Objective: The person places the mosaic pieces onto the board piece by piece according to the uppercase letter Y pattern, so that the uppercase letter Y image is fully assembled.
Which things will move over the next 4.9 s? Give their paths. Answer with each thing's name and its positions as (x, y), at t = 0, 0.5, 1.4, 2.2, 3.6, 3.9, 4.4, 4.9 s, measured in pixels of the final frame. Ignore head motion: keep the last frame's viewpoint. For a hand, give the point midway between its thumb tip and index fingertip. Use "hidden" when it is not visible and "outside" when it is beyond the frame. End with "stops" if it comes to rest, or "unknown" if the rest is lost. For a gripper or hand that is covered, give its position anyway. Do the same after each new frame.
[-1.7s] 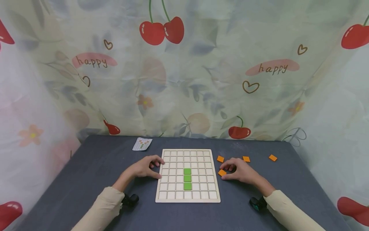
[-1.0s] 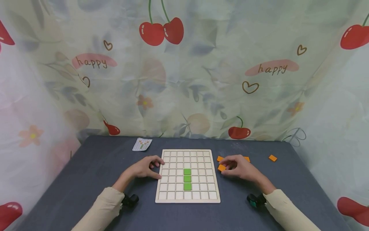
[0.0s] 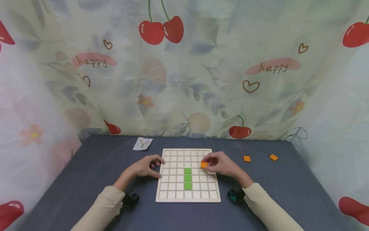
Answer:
orange square mosaic tile: (204, 165) (199, 162) (185, 159) (175, 157) stops
right hand: (203, 164) (197, 161) (184, 158) (176, 156) (173, 157) (174, 156) (184, 153) (199, 153)

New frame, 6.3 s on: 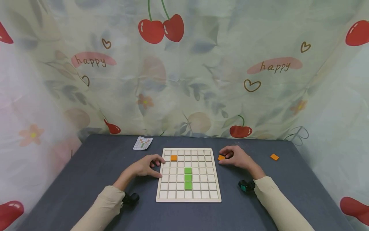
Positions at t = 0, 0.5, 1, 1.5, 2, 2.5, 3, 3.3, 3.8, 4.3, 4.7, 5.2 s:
orange square mosaic tile: (221, 158) (222, 157) (222, 158) (223, 157) (221, 158) (216, 158) (210, 159) (205, 160) (197, 162) (194, 163) (190, 162) (185, 163)
right hand: (218, 156) (219, 157) (219, 157) (220, 157) (219, 157) (214, 157) (208, 159) (203, 160) (195, 161) (192, 162) (189, 162) (185, 162)

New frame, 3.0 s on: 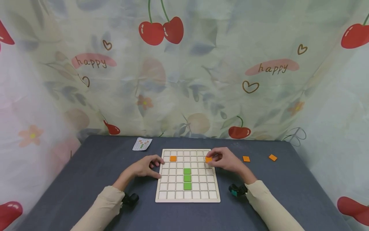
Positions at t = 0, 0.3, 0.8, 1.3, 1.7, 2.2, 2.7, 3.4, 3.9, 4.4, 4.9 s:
orange square mosaic tile: (209, 160) (204, 161) (196, 162) (193, 163) (189, 163) (185, 164) (183, 163) (181, 164) stops
right hand: (207, 159) (202, 160) (195, 162) (192, 163) (188, 163) (184, 162) (181, 162) (180, 163) (179, 163) (179, 163) (189, 160)

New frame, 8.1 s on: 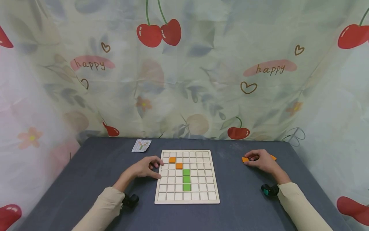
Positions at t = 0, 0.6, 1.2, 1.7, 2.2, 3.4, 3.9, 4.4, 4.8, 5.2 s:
orange square mosaic tile: (246, 160) (246, 160) (245, 159) (238, 160) (226, 163) (198, 164) (194, 164) stops
right hand: (243, 158) (242, 158) (242, 157) (235, 159) (224, 163) (196, 163) (192, 163) (192, 164) (191, 164) (194, 163)

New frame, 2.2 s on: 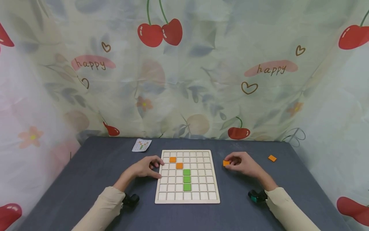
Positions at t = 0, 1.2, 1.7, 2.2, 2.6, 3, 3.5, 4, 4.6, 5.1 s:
orange square mosaic tile: (226, 163) (198, 164) (195, 164) stops
right hand: (224, 163) (197, 163) (193, 163) (192, 164) (192, 164) (195, 163) (210, 162) (224, 163) (240, 163) (253, 161)

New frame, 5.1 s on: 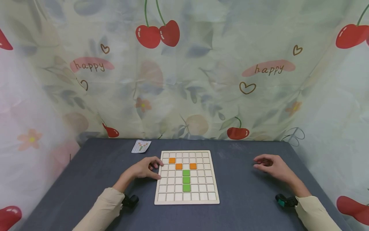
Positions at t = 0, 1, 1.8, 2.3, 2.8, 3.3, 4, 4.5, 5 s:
orange square mosaic tile: (271, 158) (271, 158) (272, 158) (271, 159) (266, 159) (253, 159) (233, 160) (220, 158) (209, 159)
right hand: (252, 161) (268, 157) (269, 157) (268, 158) (263, 157) (251, 157) (232, 159) (219, 158) (207, 157)

